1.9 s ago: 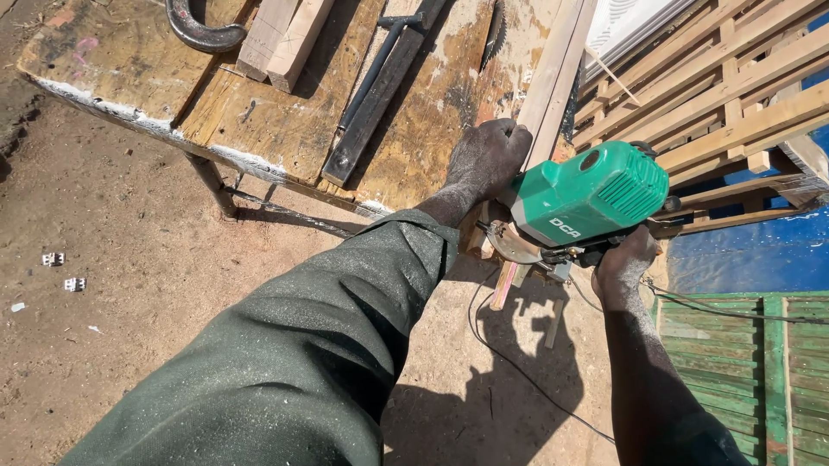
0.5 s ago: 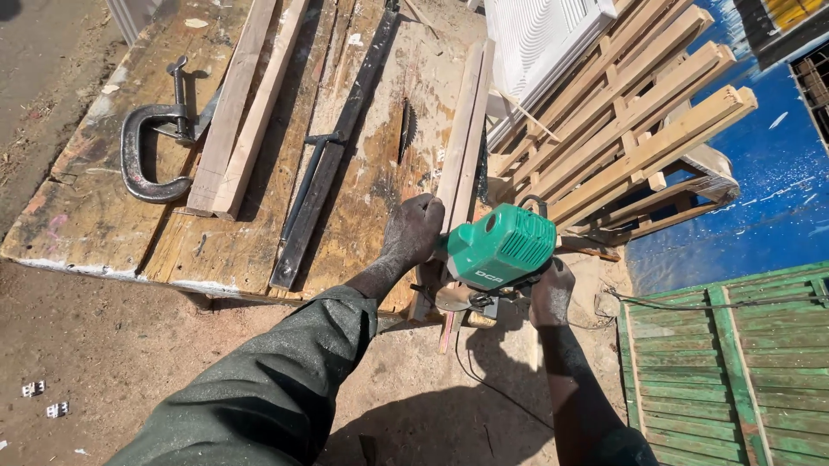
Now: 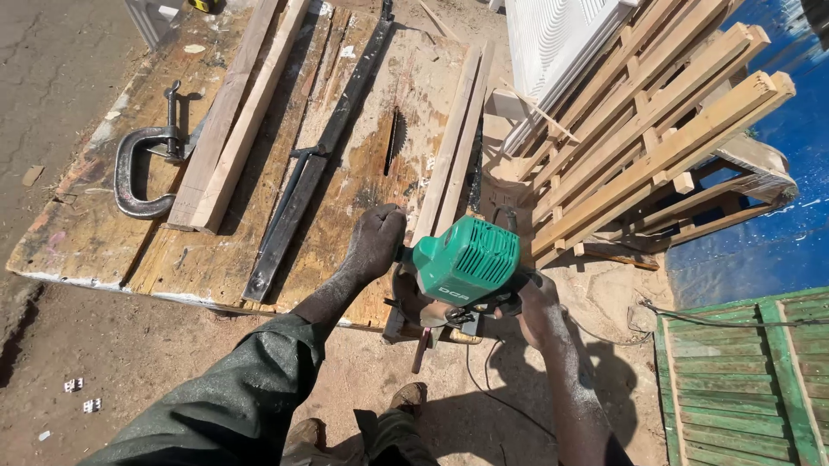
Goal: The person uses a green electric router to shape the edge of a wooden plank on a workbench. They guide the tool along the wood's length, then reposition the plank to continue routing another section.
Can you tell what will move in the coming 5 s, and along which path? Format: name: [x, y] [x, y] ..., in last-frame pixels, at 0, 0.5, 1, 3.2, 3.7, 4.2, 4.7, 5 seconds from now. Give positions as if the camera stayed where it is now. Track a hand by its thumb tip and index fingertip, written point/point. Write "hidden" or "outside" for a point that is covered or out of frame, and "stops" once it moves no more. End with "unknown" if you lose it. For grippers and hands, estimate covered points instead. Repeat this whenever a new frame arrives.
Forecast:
green electric router: [460, 269] [474, 285] [559, 287] hidden hidden hidden [505, 230] [481, 236]
long thin wooden strip: [438, 181] [442, 177] [442, 179] [409, 156] stops
long thin wooden strip: [460, 168] [460, 168] [460, 168] [485, 182] [441, 201] [455, 192] [455, 165] [455, 165]
left hand: [401, 210]/[400, 232] [412, 291]/[401, 296] [407, 271]/[392, 279] [514, 191]/[522, 193] [470, 216]/[475, 209] [437, 287]/[437, 266] [441, 180]/[453, 210] [418, 195]/[422, 211]
right hand: [496, 268]/[499, 272] [533, 293]/[515, 295] [614, 301]/[592, 292] unknown

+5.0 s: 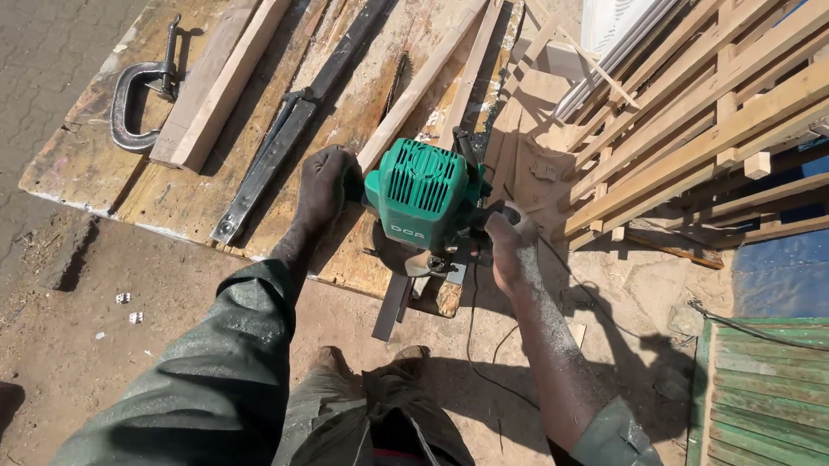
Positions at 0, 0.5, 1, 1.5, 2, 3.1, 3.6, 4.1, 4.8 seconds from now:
left hand: [353, 147]/[359, 167] [342, 153]/[346, 171] [332, 156]/[334, 177] [339, 168]/[343, 188] [345, 168]/[352, 184] [347, 162]/[356, 179] [342, 157]/[354, 175] [352, 152]/[361, 169] [349, 154]/[359, 169]
right hand: [493, 211]/[479, 224] [521, 201]/[508, 212] [509, 204]/[501, 214] [498, 210]/[489, 221] [488, 212]/[483, 232] [488, 204]/[482, 229] [494, 202]/[485, 219] [500, 192]/[493, 211] [488, 196]/[479, 216]

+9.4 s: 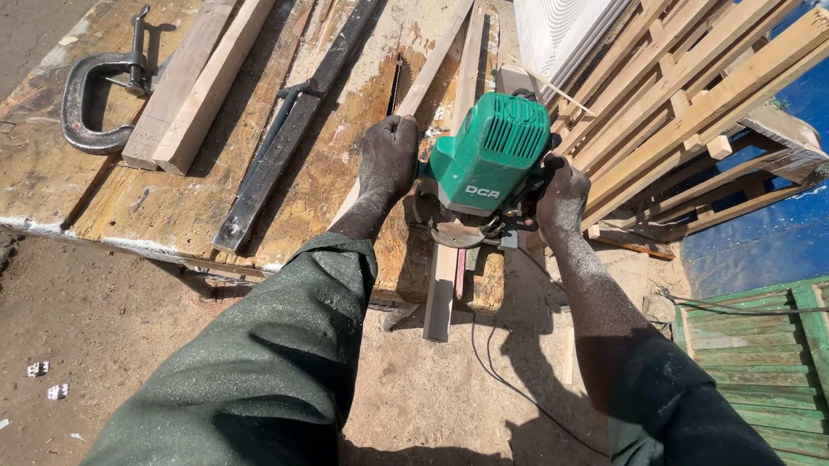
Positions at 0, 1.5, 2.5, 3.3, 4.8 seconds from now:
green electric router: [488, 162] [483, 188] [480, 193] [483, 195] [480, 187]
left hand: [406, 118]/[414, 138] [399, 142]/[405, 167] [397, 147]/[403, 171] [396, 149]/[402, 175] [396, 137]/[405, 162]
right hand: [553, 157]/[545, 186] [554, 184]/[544, 206] stops

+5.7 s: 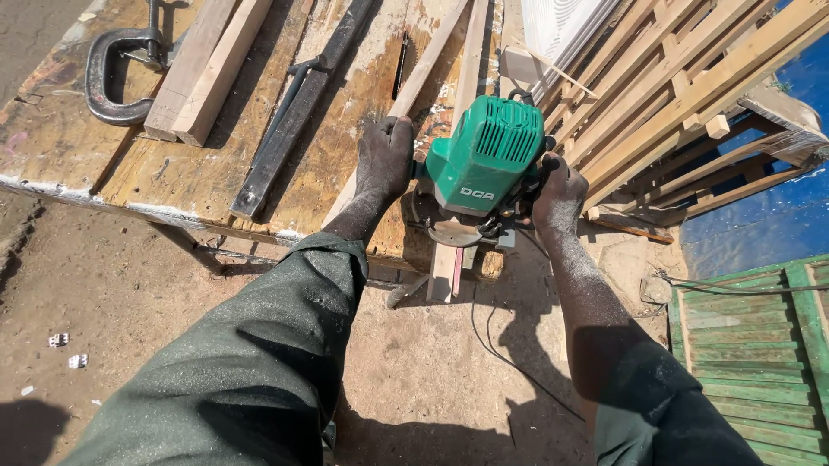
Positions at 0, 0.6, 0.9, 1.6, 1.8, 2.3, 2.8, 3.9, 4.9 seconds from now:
green electric router: [483, 164] [485, 152] [491, 143] [488, 136] [489, 129] [487, 133] [487, 151] [491, 133] [504, 134]
left hand: [403, 116]/[410, 141] [404, 101]/[413, 125] [404, 93]/[413, 120] [407, 88]/[417, 113] [412, 82]/[419, 105] [407, 89]/[416, 110] [405, 101]/[413, 126] [414, 86]/[419, 107] [414, 85]/[422, 108]
right hand: [551, 157]/[542, 182] [553, 149]/[539, 172] [563, 141]/[548, 160] [552, 133]/[538, 155] [550, 124]/[537, 146] [547, 133]/[535, 155] [552, 146]/[540, 169] [558, 132]/[544, 152] [582, 127]/[570, 137]

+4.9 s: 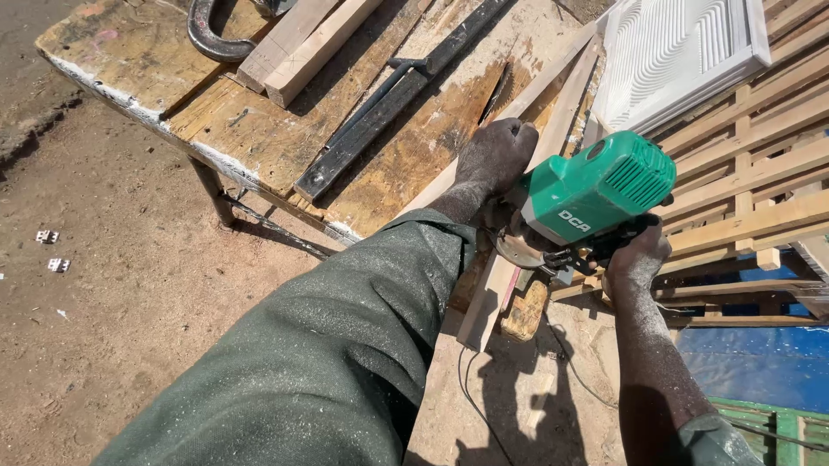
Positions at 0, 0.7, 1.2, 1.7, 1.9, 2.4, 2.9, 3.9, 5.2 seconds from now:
green electric router: [589, 198] [576, 214] [569, 224] [566, 220] [566, 218] [572, 215] [573, 221] [574, 221] [593, 210]
left hand: [533, 123]/[527, 147] [519, 135]/[511, 163] [511, 140]/[509, 168] [517, 147]/[511, 169] [518, 144]/[512, 164] [520, 141]/[514, 163] [516, 145]/[514, 168] [519, 146]/[514, 168] [532, 128]/[527, 147]
right hand: [662, 218]/[643, 221] [652, 231]/[629, 238] [636, 241]/[609, 249] [630, 242]/[604, 249] [631, 239]/[607, 248] [630, 237]/[606, 245] [637, 245]/[616, 253] [634, 243]/[612, 249] [654, 231]/[636, 233]

